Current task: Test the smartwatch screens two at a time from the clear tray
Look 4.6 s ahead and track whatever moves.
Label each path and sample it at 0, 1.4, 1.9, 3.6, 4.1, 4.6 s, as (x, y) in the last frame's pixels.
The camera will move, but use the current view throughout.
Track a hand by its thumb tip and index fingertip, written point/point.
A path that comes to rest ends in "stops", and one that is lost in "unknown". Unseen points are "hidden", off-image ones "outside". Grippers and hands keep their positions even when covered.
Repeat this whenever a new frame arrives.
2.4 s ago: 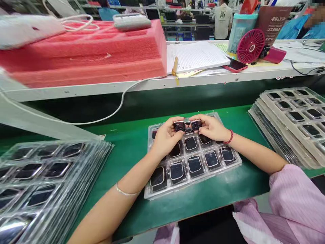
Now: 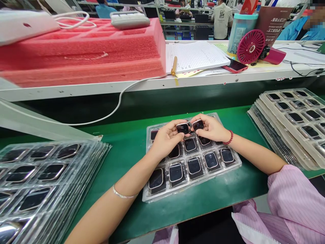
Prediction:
smartwatch with dark square screen: (183, 128) (182, 127) hidden (177, 134) hidden hidden
smartwatch with dark square screen: (198, 125) (199, 125) (200, 124) (204, 126) (204, 123) (204, 119)

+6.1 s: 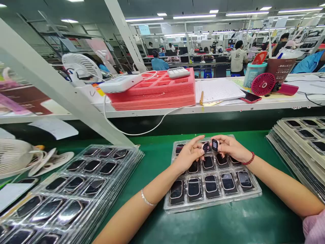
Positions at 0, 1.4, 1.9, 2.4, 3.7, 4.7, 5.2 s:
smartwatch with dark square screen: (205, 147) (202, 143) (197, 147) hidden (183, 170) hidden hidden
smartwatch with dark square screen: (215, 145) (214, 143) (220, 144) (231, 141) hidden hidden hidden
pink-backed smartwatch: (193, 166) (193, 166) (193, 166) (193, 166) (203, 141) (202, 145) (202, 144)
pink-backed smartwatch: (208, 162) (208, 162) (208, 162) (208, 162) (214, 141) (217, 143) (217, 143)
left hand: (206, 149)/(205, 136) (205, 147)/(204, 140) (201, 147)/(199, 142) (190, 163)/(189, 159) (205, 143)/(205, 135) (207, 148)/(206, 140) (208, 146)/(206, 141)
right hand: (215, 148)/(211, 139) (214, 149)/(208, 139) (218, 142)/(215, 140) (211, 156)/(212, 155) (215, 143)/(209, 135) (216, 147)/(211, 139) (214, 147)/(210, 142)

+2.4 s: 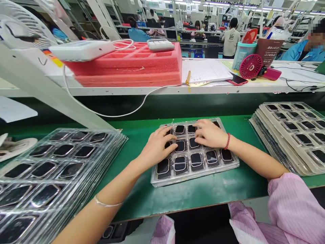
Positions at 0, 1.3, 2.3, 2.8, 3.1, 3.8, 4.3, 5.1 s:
pink-backed smartwatch: (180, 146) (189, 124) stops
pink-backed smartwatch: (194, 142) (200, 124) (203, 126) (202, 125) (202, 128) (201, 126) stops
left hand: (176, 144)/(176, 141) (190, 125)/(191, 119) (192, 129)/(192, 123) (193, 128)/(192, 124) (193, 129)/(192, 124) (192, 130)/(192, 123) (189, 131)/(191, 122) (193, 131)/(190, 118)
right hand: (197, 138)/(198, 137) (201, 125)/(195, 118) (202, 129)/(197, 122) (199, 129)/(196, 125) (199, 130)/(196, 126) (200, 130)/(196, 124) (200, 132)/(196, 126) (200, 131)/(195, 121)

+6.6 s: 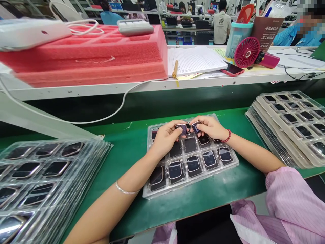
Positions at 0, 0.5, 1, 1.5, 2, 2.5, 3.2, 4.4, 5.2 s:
left hand: (184, 128)/(186, 124) (185, 130)/(183, 121) (184, 130)/(182, 119) (185, 131)/(181, 115) (179, 135)/(183, 120) (179, 135)/(183, 119) (184, 131)/(183, 119) (181, 123)/(184, 121) (186, 131)/(184, 121)

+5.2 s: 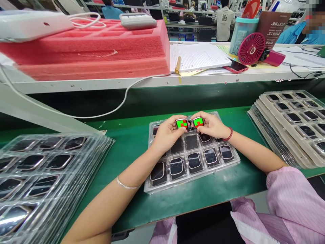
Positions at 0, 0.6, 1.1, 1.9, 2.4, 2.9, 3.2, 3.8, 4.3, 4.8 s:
pink-backed smartwatch: (181, 124) (179, 125) (181, 126) (181, 124) (180, 124) (179, 122) (180, 121) (172, 114) (183, 120) (187, 124)
pink-backed smartwatch: (198, 122) (199, 124) (199, 124) (200, 123) (197, 123) (197, 121) (198, 117) (206, 108) (197, 117) (196, 123)
left hand: (188, 128)/(187, 119) (187, 125)/(185, 122) (188, 129)/(185, 120) (186, 130)/(185, 118) (186, 128)/(184, 119) (184, 130)/(184, 118) (187, 129)/(182, 112) (170, 110)/(183, 115) (184, 120)/(183, 110) (187, 124)/(186, 113)
right hand: (199, 130)/(192, 121) (197, 125)/(192, 123) (197, 127)/(192, 121) (198, 129)/(193, 121) (198, 129)/(191, 120) (200, 129)/(190, 119) (197, 129)/(192, 111) (207, 104)/(196, 112) (198, 119)/(193, 109) (196, 126)/(191, 118)

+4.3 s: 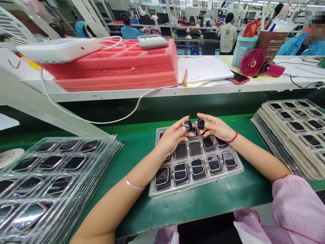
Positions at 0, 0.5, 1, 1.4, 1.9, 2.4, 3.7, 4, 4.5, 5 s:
pink-backed smartwatch: (188, 126) (191, 131) (192, 130) (192, 130) (187, 130) (180, 152) hidden (182, 152) stops
pink-backed smartwatch: (201, 123) (200, 130) (200, 130) (199, 130) (201, 129) (196, 148) hidden hidden (195, 148) (195, 148)
smartwatch with dark square screen: (208, 142) (208, 142) (208, 142) (208, 142) (208, 142) (208, 142) (208, 142) (211, 142) (196, 126) (203, 128)
smartwatch with dark square screen: (221, 141) (221, 141) (221, 141) (221, 141) (221, 141) hidden (224, 138) (222, 129) (211, 124) (213, 126)
left hand: (189, 126)/(188, 116) (192, 130)/(191, 120) (193, 131)/(191, 122) (193, 131)/(191, 123) (192, 134)/(190, 125) (181, 147)/(182, 142) (208, 144)/(207, 142) (212, 148)/(211, 141) (200, 125)/(200, 119) (205, 126)/(203, 117)
right hand: (202, 125)/(197, 116) (200, 132)/(196, 124) (201, 132)/(195, 125) (200, 133)/(194, 126) (202, 134)/(196, 127) (197, 143)/(193, 141) (220, 143)/(219, 140) (217, 132)/(221, 129) (213, 124)/(208, 117) (214, 125)/(208, 121)

